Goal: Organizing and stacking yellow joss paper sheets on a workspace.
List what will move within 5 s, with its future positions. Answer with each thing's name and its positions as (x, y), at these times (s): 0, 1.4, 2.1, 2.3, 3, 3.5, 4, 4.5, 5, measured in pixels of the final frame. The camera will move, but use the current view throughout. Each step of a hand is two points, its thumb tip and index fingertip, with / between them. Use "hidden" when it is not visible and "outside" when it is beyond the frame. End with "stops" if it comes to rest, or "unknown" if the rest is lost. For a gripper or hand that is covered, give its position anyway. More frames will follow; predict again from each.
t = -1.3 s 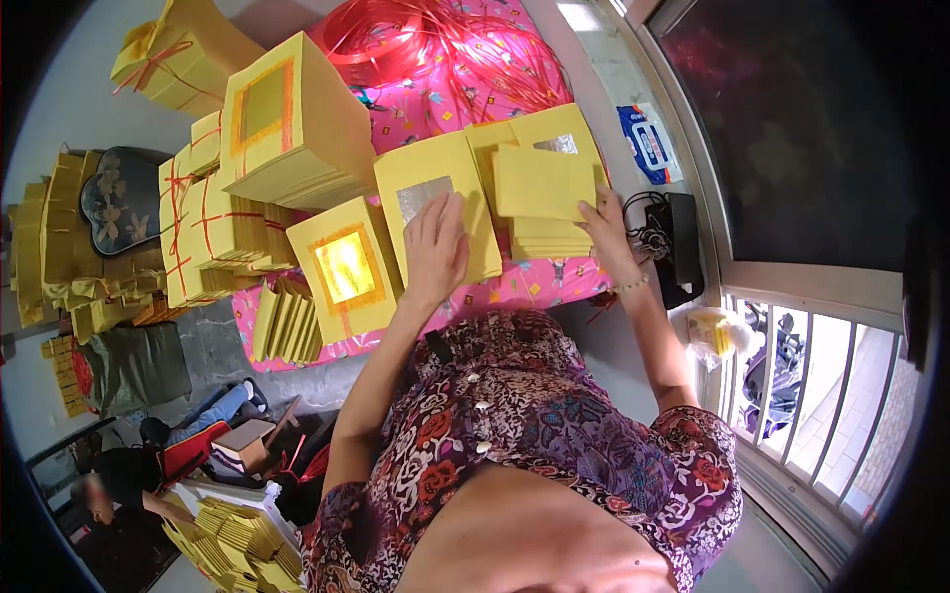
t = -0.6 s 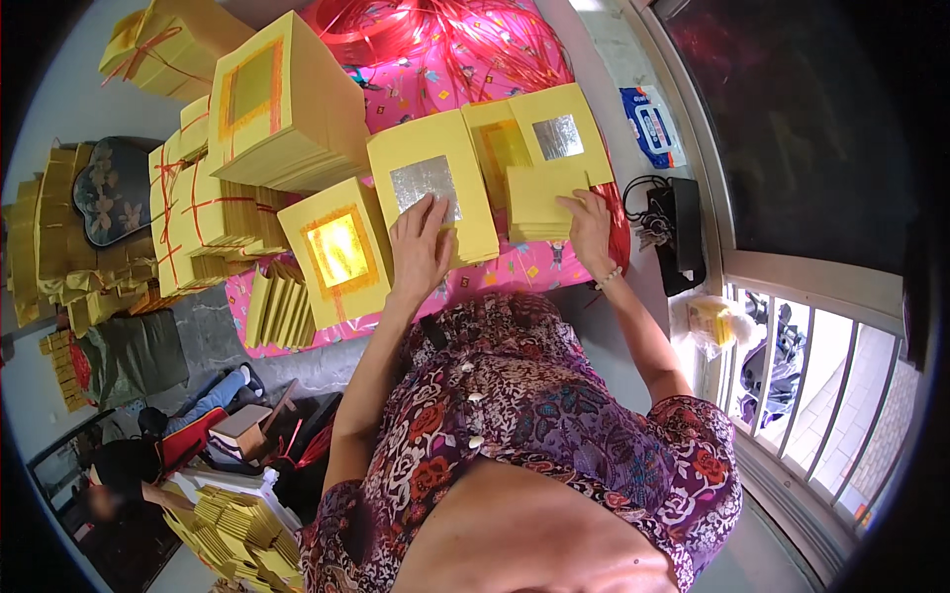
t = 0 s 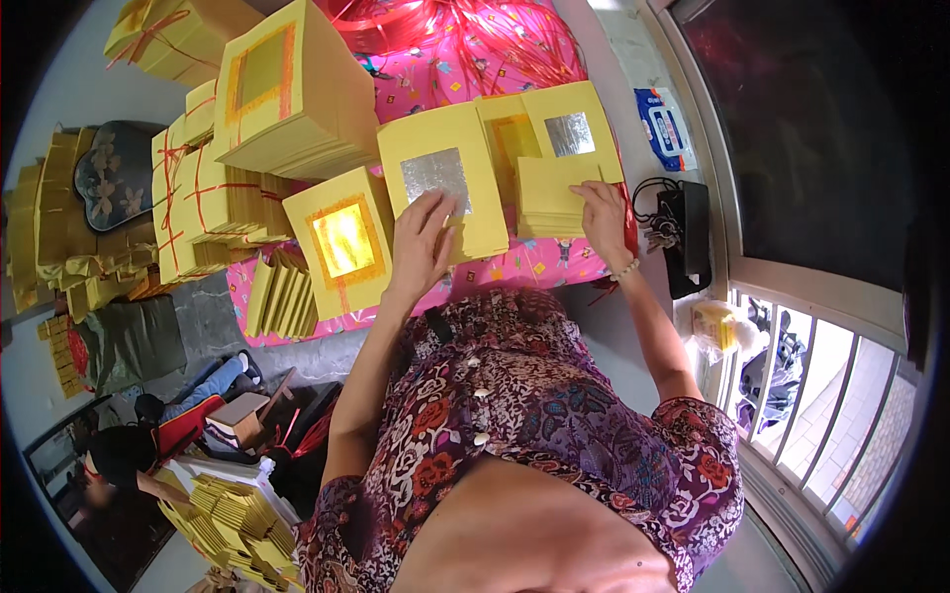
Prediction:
yellow joss paper with silver foil: (436, 182) (437, 182) (438, 183) (438, 180) (437, 143) stops
left hand: (450, 230)/(450, 198) (425, 247)/(429, 223) (425, 248)/(429, 226) (431, 246)/(430, 226) (470, 215)/(458, 167) (478, 200)/(458, 149) (480, 201)/(459, 151) (482, 202)/(460, 152) (491, 209)/(459, 154)
right hand: (588, 204)/(576, 189) (493, 224)/(496, 222) (493, 223)/(496, 223) (492, 220)/(496, 220) (469, 113)/(476, 111) (443, 105)/(449, 101) (427, 120)/(424, 116) (427, 120)/(426, 118) (432, 116)/(432, 109)

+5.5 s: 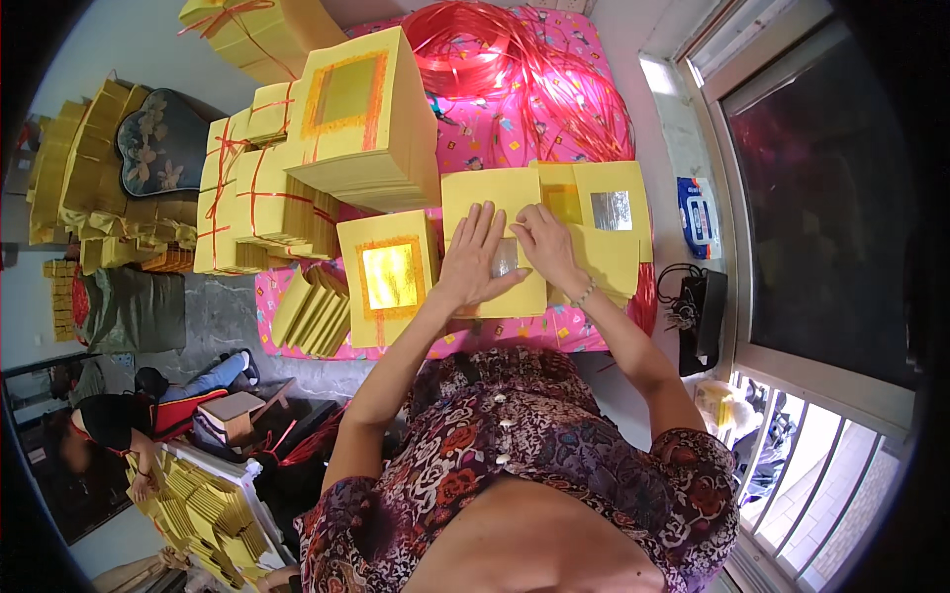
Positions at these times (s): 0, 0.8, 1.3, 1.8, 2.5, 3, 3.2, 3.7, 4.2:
yellow joss paper with silver foil: (491, 203) (490, 200) (491, 193) (494, 189) (544, 215) (594, 229) (600, 246) (613, 249) (621, 241)
left hand: (521, 273)/(499, 212) (496, 254)/(483, 206) (481, 228)/(481, 195) (485, 233)/(471, 190) (505, 232)/(504, 220) (568, 237)/(554, 218) (579, 249)/(561, 223) (590, 262)/(569, 224) (576, 234)/(571, 202)
right hand: (516, 226)/(525, 224) (512, 238)/(516, 221) (520, 219)/(535, 219) (521, 221)/(521, 212) (573, 251)/(575, 234) (618, 259)/(616, 257) (618, 272)/(624, 273) (625, 278)/(627, 278) (632, 269)/(638, 247)

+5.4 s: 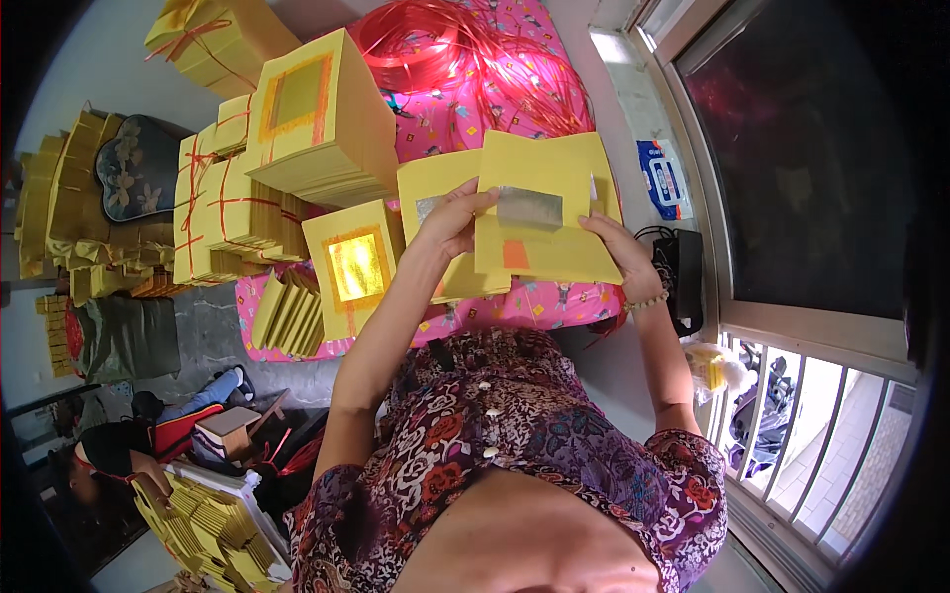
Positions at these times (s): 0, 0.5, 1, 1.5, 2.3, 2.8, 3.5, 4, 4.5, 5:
yellow joss paper with silver foil: (534, 209) (526, 192) (567, 198) (565, 230) (567, 232) (567, 217) stops
left hand: (497, 190)/(504, 172) (480, 197)/(482, 182) (516, 186)/(530, 187) (540, 241)/(521, 217) (540, 248)/(543, 213) (472, 245)/(477, 230) (441, 297)/(419, 255) (437, 298)/(431, 269) (453, 291)/(446, 262) (449, 288)/(445, 265)
right hand: (582, 218)/(565, 216) (585, 236)/(590, 197) (592, 220)/(601, 215) (584, 250)/(603, 238) (554, 260)/(568, 235) (567, 242)/(573, 229) (512, 267)/(527, 261) (508, 283)/(497, 248) (506, 282)/(502, 252) (502, 270)/(499, 248)

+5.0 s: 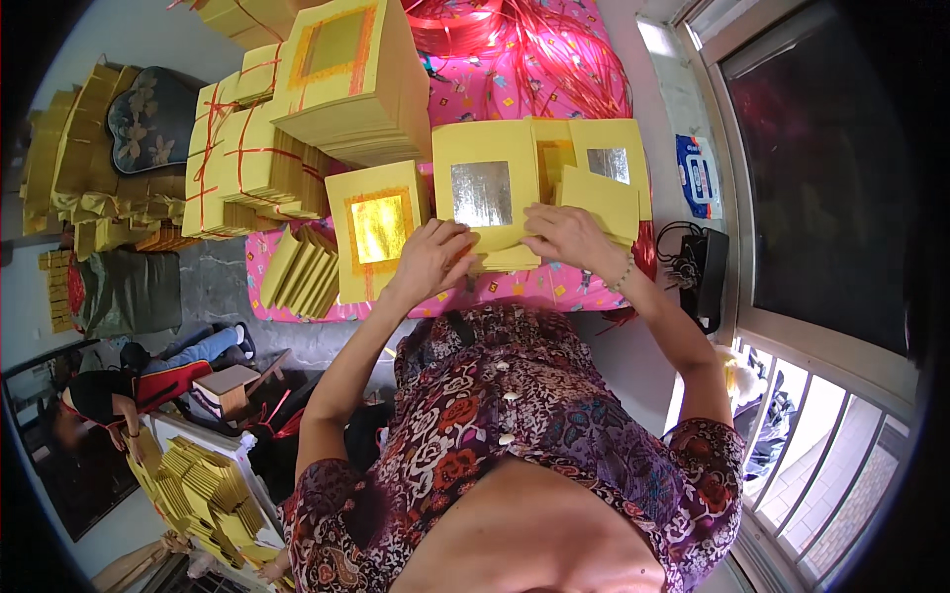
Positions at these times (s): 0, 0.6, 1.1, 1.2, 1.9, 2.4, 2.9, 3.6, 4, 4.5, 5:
yellow joss paper with silver foil: (484, 190) (483, 165) (483, 156) (485, 157) (485, 158) (483, 156) (487, 157) (487, 156) (492, 140) (595, 174) (588, 214)
left hand: (472, 260)/(470, 235) (485, 228)/(485, 187) (504, 214)/(494, 164) unknown
right hand: (528, 246)/(527, 224) (525, 156)/(532, 150) (511, 129)/(519, 116) (497, 127)/(504, 113) (479, 138)/(478, 128) (500, 154)/(506, 147) (510, 187)/(518, 183) (505, 195)/(508, 176) (518, 162)/(532, 137) (616, 193)/(631, 172) (606, 241)/(622, 221)

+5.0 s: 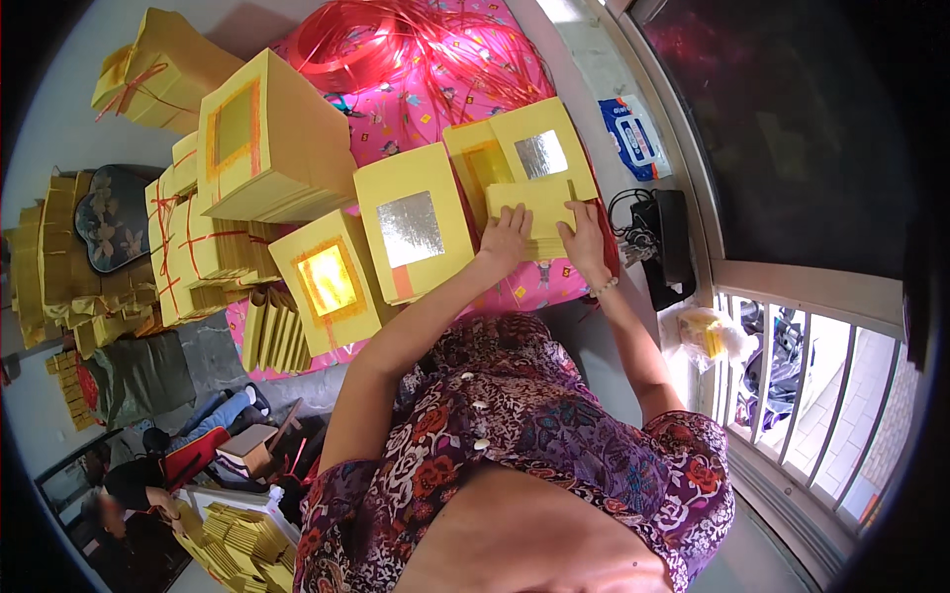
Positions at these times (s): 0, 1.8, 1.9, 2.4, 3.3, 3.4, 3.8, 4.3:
stack of folded yellow joss papers: (536, 227) (532, 222) (532, 223) (508, 157) (385, 215) (390, 219) (382, 233) (385, 236)
left hand: (514, 243)/(528, 210) (515, 252)/(522, 202) (520, 251)/(524, 199) (512, 194)/(421, 179) (429, 240)/(353, 183) (434, 251)/(360, 189) (440, 263)/(343, 214) (438, 264)/(353, 215)
right hand: (559, 228)/(571, 203) (557, 221)/(546, 218) (559, 221)/(548, 218) (547, 190)/(526, 175) (451, 227)/(450, 141) (446, 233)/(443, 156) (438, 248)/(443, 183) (432, 264)/(447, 184)

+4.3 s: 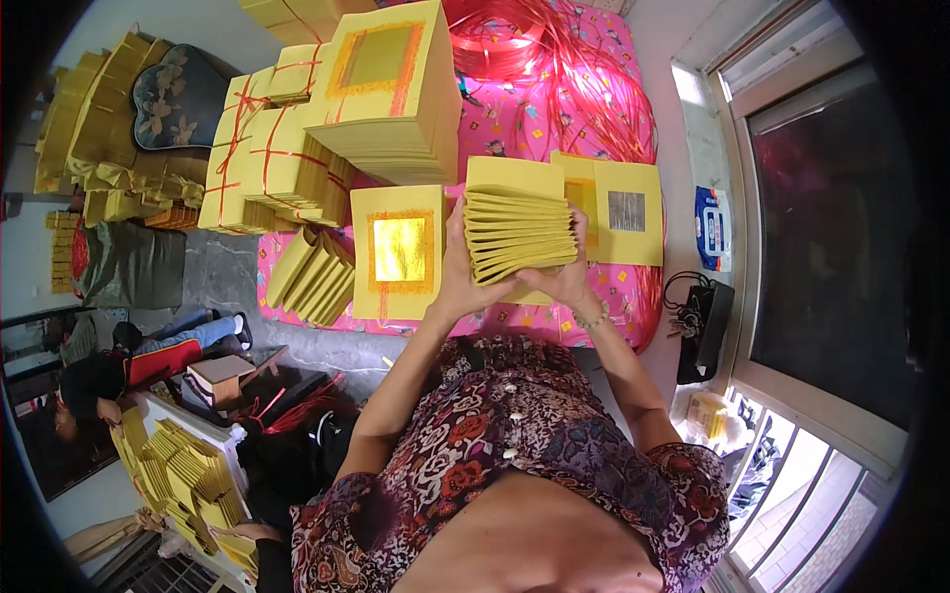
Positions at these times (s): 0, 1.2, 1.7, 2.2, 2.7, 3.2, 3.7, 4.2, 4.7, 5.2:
stack of folded yellow joss papers: (520, 234) (514, 234) (516, 232) (517, 232) (518, 233) (518, 235) (522, 218) (512, 228) (514, 226) (502, 220)
left hand: (518, 274)/(463, 197) (510, 282)/(469, 194) (515, 284)/(471, 197) (518, 287)/(476, 198) (518, 285)/(475, 197) (513, 280)/(476, 198) (517, 258)/(479, 185) (511, 218)/(495, 192) (498, 223)/(463, 186) (485, 229)/(465, 192)
right hand: (517, 272)/(554, 206) (482, 288)/(506, 180) (477, 293)/(489, 193) (510, 291)/(502, 263) (511, 285)/(504, 250) (509, 279)/(504, 230) (534, 238)/(562, 157) (531, 215)/(542, 186) (534, 223)/(545, 191) (517, 217)/(530, 185)

